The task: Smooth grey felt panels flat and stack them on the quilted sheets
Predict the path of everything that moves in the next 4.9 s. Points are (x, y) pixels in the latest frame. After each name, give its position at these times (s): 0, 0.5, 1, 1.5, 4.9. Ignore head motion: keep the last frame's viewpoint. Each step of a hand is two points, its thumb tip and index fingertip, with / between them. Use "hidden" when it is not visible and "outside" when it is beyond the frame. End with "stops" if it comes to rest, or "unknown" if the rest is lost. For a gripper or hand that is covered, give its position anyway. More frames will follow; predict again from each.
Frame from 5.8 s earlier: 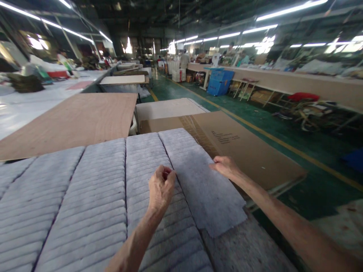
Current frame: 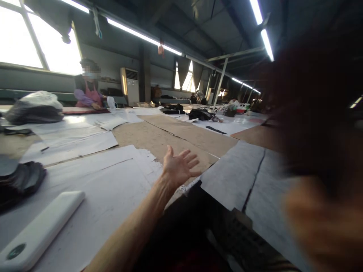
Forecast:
stack of grey felt panels with maroon backing: hidden hidden (199, 270) outside (187, 241)

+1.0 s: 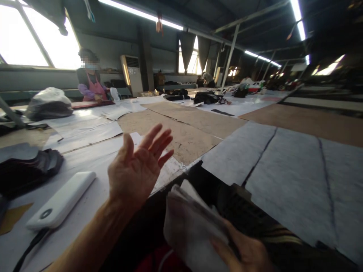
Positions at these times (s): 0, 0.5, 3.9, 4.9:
stack of grey felt panels with maroon backing: (194, 230) (204, 235) (181, 207) (178, 222)
left hand: (128, 135)/(163, 128) (183, 211)/(187, 200) (161, 209)/(167, 198) (164, 211)/(170, 205)
right hand: (216, 236)/(210, 212) (229, 238)/(220, 215) unknown

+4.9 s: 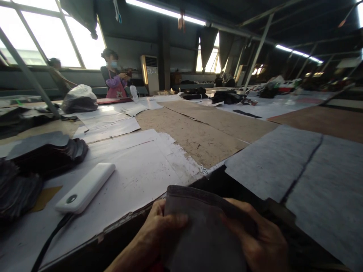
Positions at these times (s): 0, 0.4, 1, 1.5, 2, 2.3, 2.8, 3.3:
stack of grey felt panels with maroon backing: (204, 234) (202, 222) (173, 167) (167, 167) (174, 165) (171, 161) (167, 158) (168, 153)
left hand: (189, 219)/(194, 212) (184, 208)/(185, 200) (163, 158)/(165, 154) (160, 155)/(163, 151) (163, 154)/(166, 152) (161, 150)/(163, 149) (157, 145)/(159, 147) (158, 144)/(162, 143)
right hand: (222, 210)/(222, 203) (217, 201)/(212, 193) (181, 151)/(181, 149) (173, 151)/(167, 150) (171, 148)/(168, 147) (176, 136)/(179, 131) (175, 144)/(177, 142) (176, 141)/(178, 141)

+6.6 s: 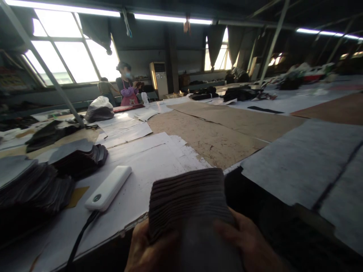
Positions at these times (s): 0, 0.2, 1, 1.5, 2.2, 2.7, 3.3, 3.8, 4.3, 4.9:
stack of grey felt panels with maroon backing: (192, 223) (192, 224) (202, 228) (207, 216) (197, 217) (177, 183) (171, 182) (175, 181) stops
right hand: (213, 216)/(202, 207) (218, 211)/(207, 208) (217, 212)/(210, 210) (226, 210)/(218, 207) (218, 222)/(211, 213) (189, 164)/(192, 154) (170, 192)/(165, 174) (179, 169)/(177, 159) (178, 161)/(179, 157) (183, 165)/(184, 162)

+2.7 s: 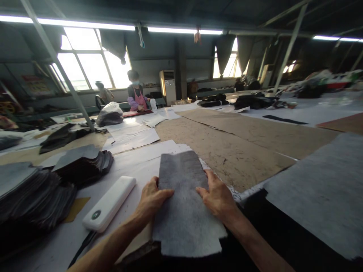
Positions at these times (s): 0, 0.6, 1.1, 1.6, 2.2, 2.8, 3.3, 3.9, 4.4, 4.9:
stack of grey felt panels with maroon backing: (186, 206) (180, 204) (184, 203) (186, 204) (186, 206) (187, 195) (188, 195) (188, 195) (190, 195) (190, 202)
left hand: (173, 187)/(169, 180) (162, 187)/(160, 175) (162, 188)/(163, 176) (163, 188)/(161, 174) (162, 185)/(156, 170) (171, 184)/(173, 179) (171, 185)/(176, 176) (172, 192)/(175, 180) (173, 194)/(177, 181) (173, 196)/(176, 186)
right hand: (201, 183)/(204, 170) (178, 217)/(172, 193) (188, 187)/(187, 174) (188, 177)/(189, 172) (195, 184)/(194, 180) (201, 180)/(200, 174) (200, 185)/(200, 186) (201, 183)/(200, 183) (202, 185)/(203, 182) (198, 185)/(199, 184)

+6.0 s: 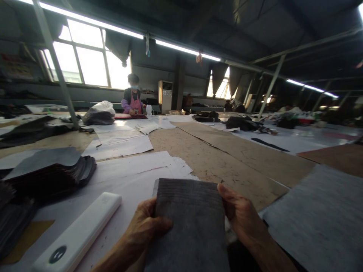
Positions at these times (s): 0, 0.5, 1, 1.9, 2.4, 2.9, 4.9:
stack of grey felt panels with maroon backing: (190, 228) (190, 227) (192, 227) (191, 230) (183, 226) (171, 238) (186, 222)
left hand: (172, 226)/(178, 206) (174, 224)/(178, 210) (175, 225)/(178, 208) (176, 223)/(178, 207) (173, 224)/(179, 204) (166, 203)/(154, 180) (171, 217)/(174, 197)
right hand: (217, 185)/(211, 189) (220, 182)/(212, 187) (220, 185)/(214, 189) (215, 199)/(224, 182) (205, 226)/(200, 203) (195, 258)/(180, 244) unknown

